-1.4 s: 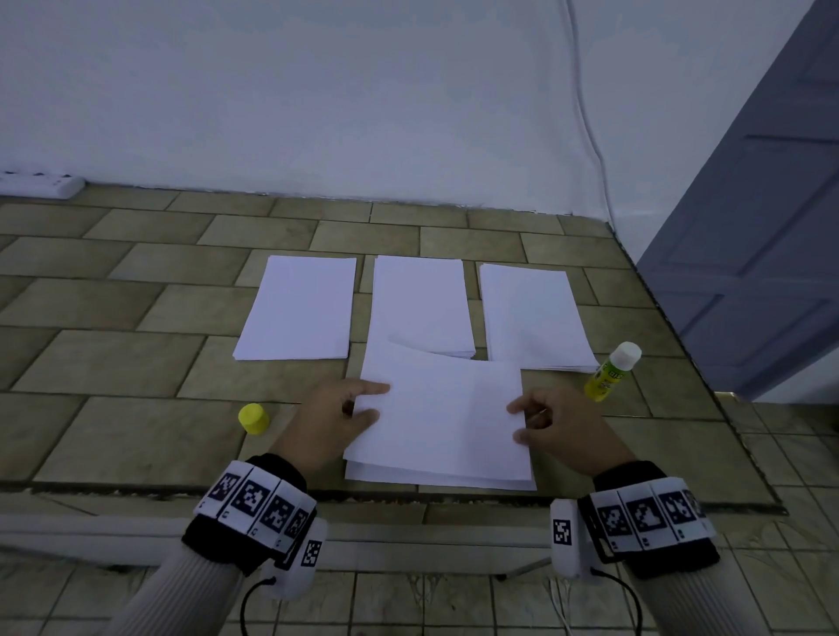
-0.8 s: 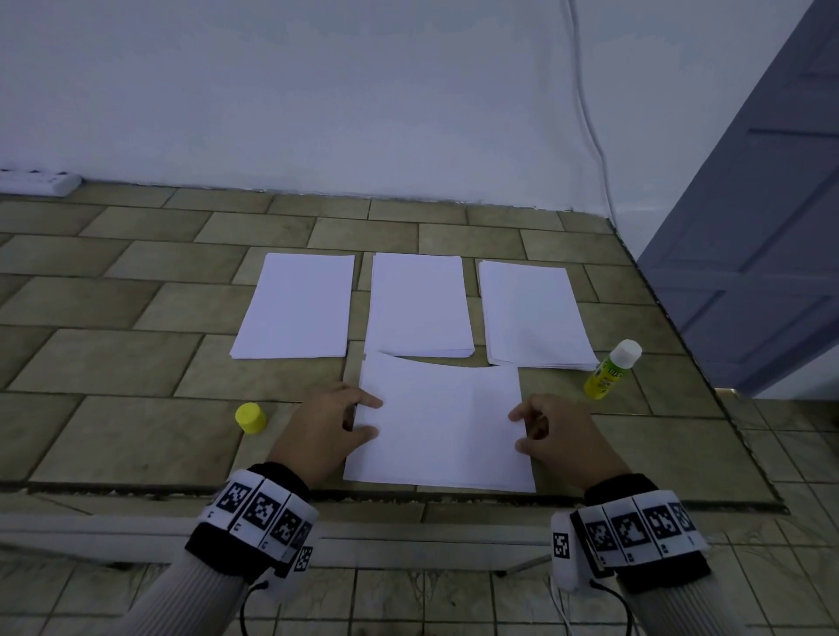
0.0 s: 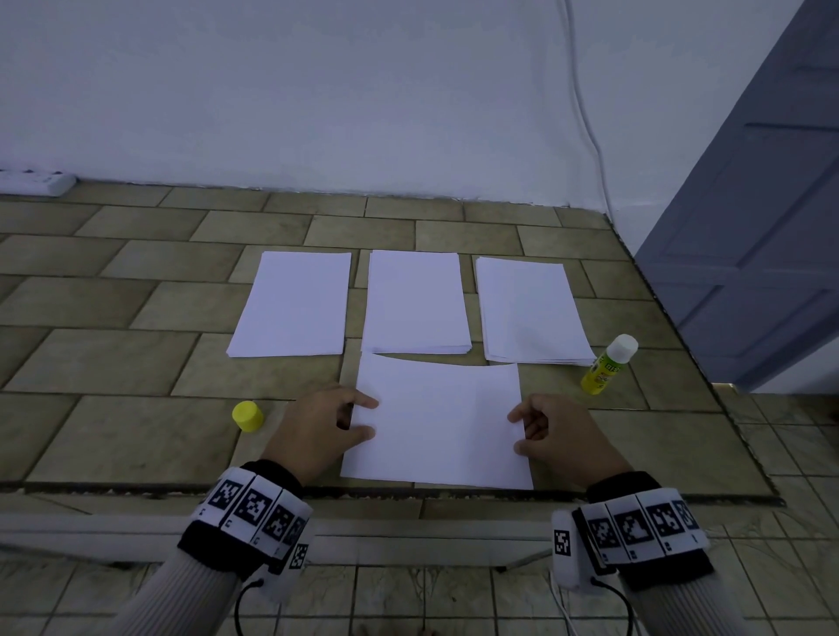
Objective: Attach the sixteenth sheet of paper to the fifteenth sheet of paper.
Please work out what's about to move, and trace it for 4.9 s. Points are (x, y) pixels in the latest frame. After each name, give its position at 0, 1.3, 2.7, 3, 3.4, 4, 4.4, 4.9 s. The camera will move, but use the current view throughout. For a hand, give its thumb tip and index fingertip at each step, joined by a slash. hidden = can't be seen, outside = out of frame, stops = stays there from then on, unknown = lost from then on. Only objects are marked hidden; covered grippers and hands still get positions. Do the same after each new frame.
white paper sheet: (438, 424) (432, 423) (432, 423) (432, 423) (432, 423) (432, 423) (436, 428) (453, 367)
left hand: (374, 425)/(377, 401) (389, 407)/(362, 378) (387, 411)/(362, 374) (388, 409)/(365, 377) (387, 409)/(363, 384) (404, 429)/(366, 368) (405, 432)/(365, 369) (408, 434)/(359, 364)
right hand: (514, 446)/(509, 421) (408, 425)/(424, 382) (429, 412)/(440, 366) (463, 410)/(486, 367) (452, 424)/(459, 375) (482, 407)/(477, 365) (492, 386)/(491, 370) (534, 320)/(522, 327)

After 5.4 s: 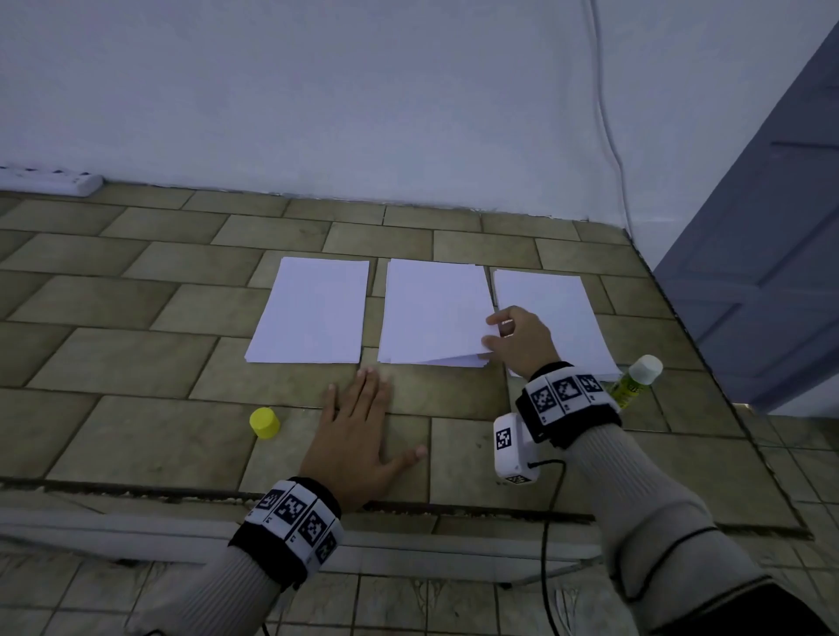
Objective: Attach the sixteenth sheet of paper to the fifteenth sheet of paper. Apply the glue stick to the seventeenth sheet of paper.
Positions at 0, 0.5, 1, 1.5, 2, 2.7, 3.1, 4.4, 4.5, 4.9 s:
white paper sheet: (313, 309) (313, 309) (313, 309) (313, 309) (313, 307) (431, 348) (455, 446) (446, 445) stops
yellow glue stick: (633, 383) (633, 383) (633, 383) (633, 383) (625, 384) (624, 383) (616, 384) (390, 360) (387, 360) (448, 364)
left hand: (423, 445)/(387, 377) (425, 446)/(388, 379) (421, 439)/(389, 378) (390, 356)/(366, 329) (351, 352)/(318, 338) (401, 401)/(410, 358) (382, 482)/(423, 440) (402, 429)/(371, 389) (402, 429)/(370, 386) (401, 430)/(370, 380)
right hand: (484, 337)/(488, 324) (465, 340)/(473, 325) (483, 329)/(489, 317) (609, 342)/(673, 331) (605, 383)/(629, 384) (607, 392)/(627, 383) (596, 393)/(617, 368) (383, 373)/(391, 351) (379, 374)/(387, 348) (440, 376)/(446, 359)

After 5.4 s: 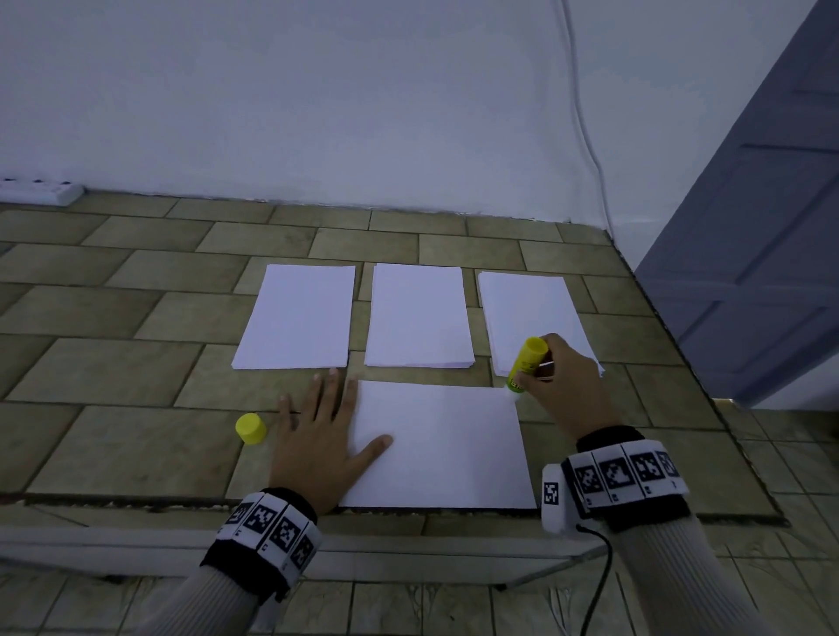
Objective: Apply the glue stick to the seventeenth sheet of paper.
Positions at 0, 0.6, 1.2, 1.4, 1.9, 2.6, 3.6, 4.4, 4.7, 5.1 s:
yellow glue stick: (526, 365) (379, 397) (474, 397) (522, 400) (378, 445) (463, 453) (390, 417) (371, 370) (391, 370) (435, 448)
left hand: (388, 432)/(352, 378) (402, 459)/(359, 391) (400, 460)/(358, 391) (399, 460)/(358, 391) (363, 418)/(358, 399) (356, 421)/(358, 400) (400, 478)/(362, 383) (397, 487)/(360, 385) (395, 473)/(359, 383) (401, 472)/(359, 391)
right hand: (519, 371)/(526, 355) (370, 412)/(377, 399) (466, 406)/(475, 404) (513, 402)/(522, 407) (366, 459)/(373, 444) (451, 466)/(452, 448) (382, 431)/(384, 411) (370, 387)/(373, 368) (390, 386)/(392, 369) (429, 465)/(425, 445)

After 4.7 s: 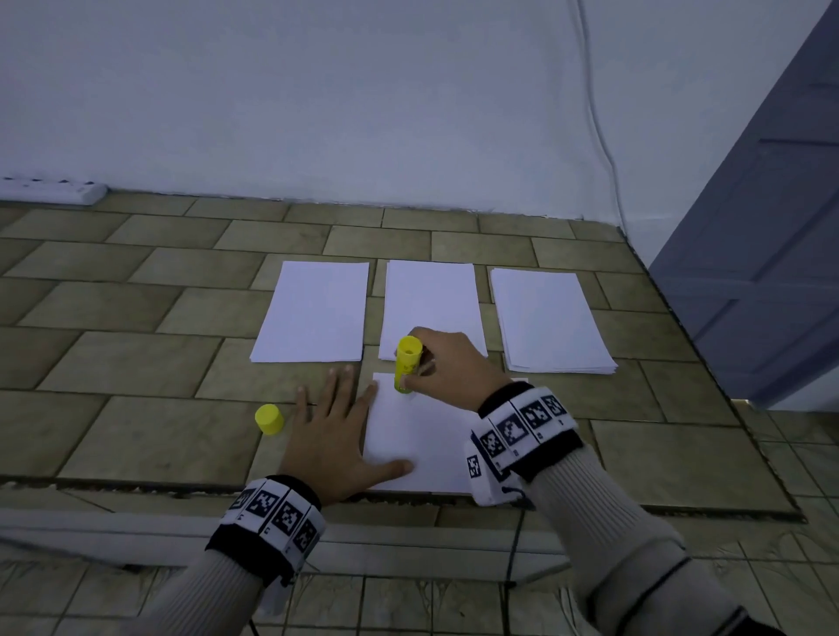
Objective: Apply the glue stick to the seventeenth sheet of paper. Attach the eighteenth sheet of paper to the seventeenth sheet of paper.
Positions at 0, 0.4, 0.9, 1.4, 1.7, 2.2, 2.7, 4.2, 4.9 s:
yellow glue stick: (406, 363) (451, 438) (448, 386) (475, 387) (526, 439) (532, 393) (545, 368) (622, 370) (622, 370)
left hand: (411, 464)/(374, 377) (415, 463)/(374, 384) (413, 463)/(374, 379) (413, 464)/(373, 378) (414, 463)/(373, 377) (412, 464)/(373, 375) (413, 465)/(373, 378) (409, 454)/(372, 384) (407, 446)/(368, 387)
right hand: (405, 379)/(406, 362) (444, 456)/(439, 436) (444, 402)/(446, 391) (468, 402)/(473, 390) (517, 451)/(510, 436) (520, 406)/(528, 395) (528, 376)/(536, 341) (519, 374)/(529, 370) (517, 358)/(543, 347)

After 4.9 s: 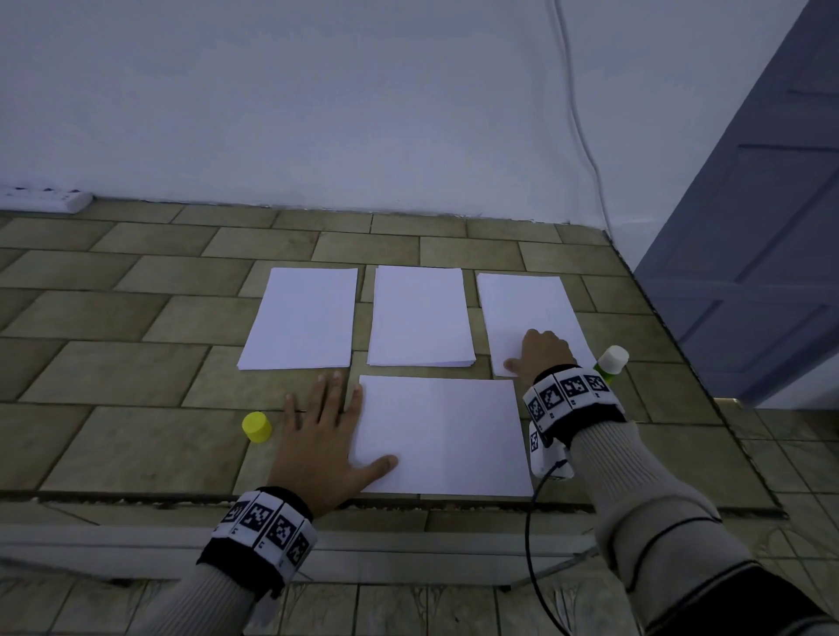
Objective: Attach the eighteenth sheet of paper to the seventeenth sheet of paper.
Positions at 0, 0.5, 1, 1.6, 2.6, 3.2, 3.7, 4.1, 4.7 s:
white paper sheet: (532, 319) (532, 320) (449, 336) (422, 384) (438, 424) (438, 430) stops
left hand: (395, 451)/(357, 393) (394, 449)/(355, 392) (345, 360)/(344, 347) (351, 401)/(349, 371) (376, 434)/(381, 415) (381, 445)/(380, 419) (381, 447)/(380, 421) (379, 451)/(379, 426) (379, 449)/(372, 408)
right hand: (504, 361)/(530, 350) (507, 350)/(526, 346) (468, 372)/(467, 336) (492, 428)/(475, 383) (508, 439)/(497, 410) (511, 447)/(501, 416) stops

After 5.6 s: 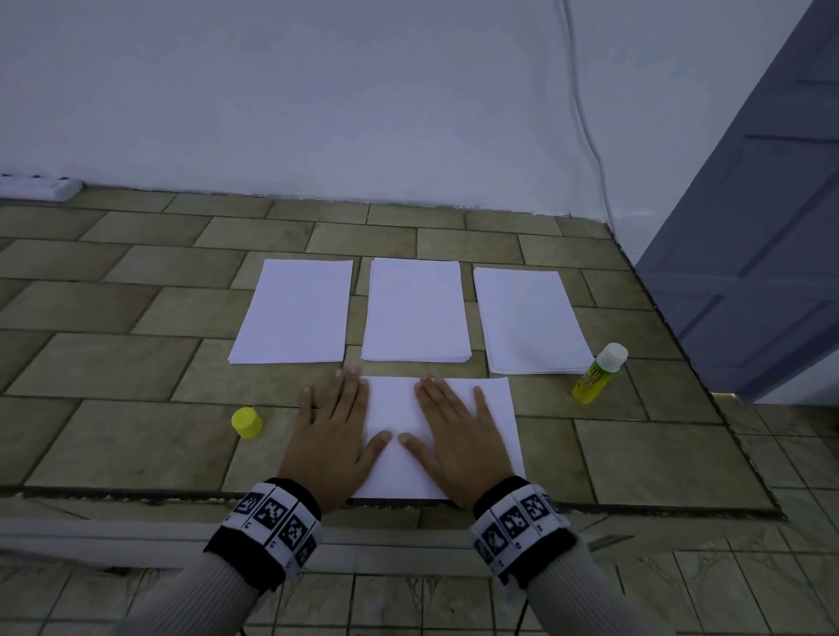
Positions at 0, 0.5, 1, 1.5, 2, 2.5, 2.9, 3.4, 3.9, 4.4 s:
white paper sheet: (431, 437) (431, 437) (431, 437) (431, 437) (434, 444) (440, 436) (443, 298) (421, 308) (415, 309) (413, 309)
left hand: (385, 422)/(357, 399) (385, 424)/(358, 397) (385, 425)/(359, 396) (399, 437)/(364, 383) (401, 447)/(366, 387) (401, 446)/(367, 378) (402, 444)/(369, 377) (400, 443)/(370, 380) (401, 443)/(371, 380) (396, 437)/(371, 380)
right hand: (403, 425)/(422, 402) (462, 419)/(481, 375) (462, 429)/(469, 381) (473, 422)/(469, 380) (469, 400)/(471, 378) (495, 376)/(486, 382) (505, 306)/(499, 293) (454, 338)/(461, 316) (446, 342)/(456, 318) (449, 326)/(464, 310)

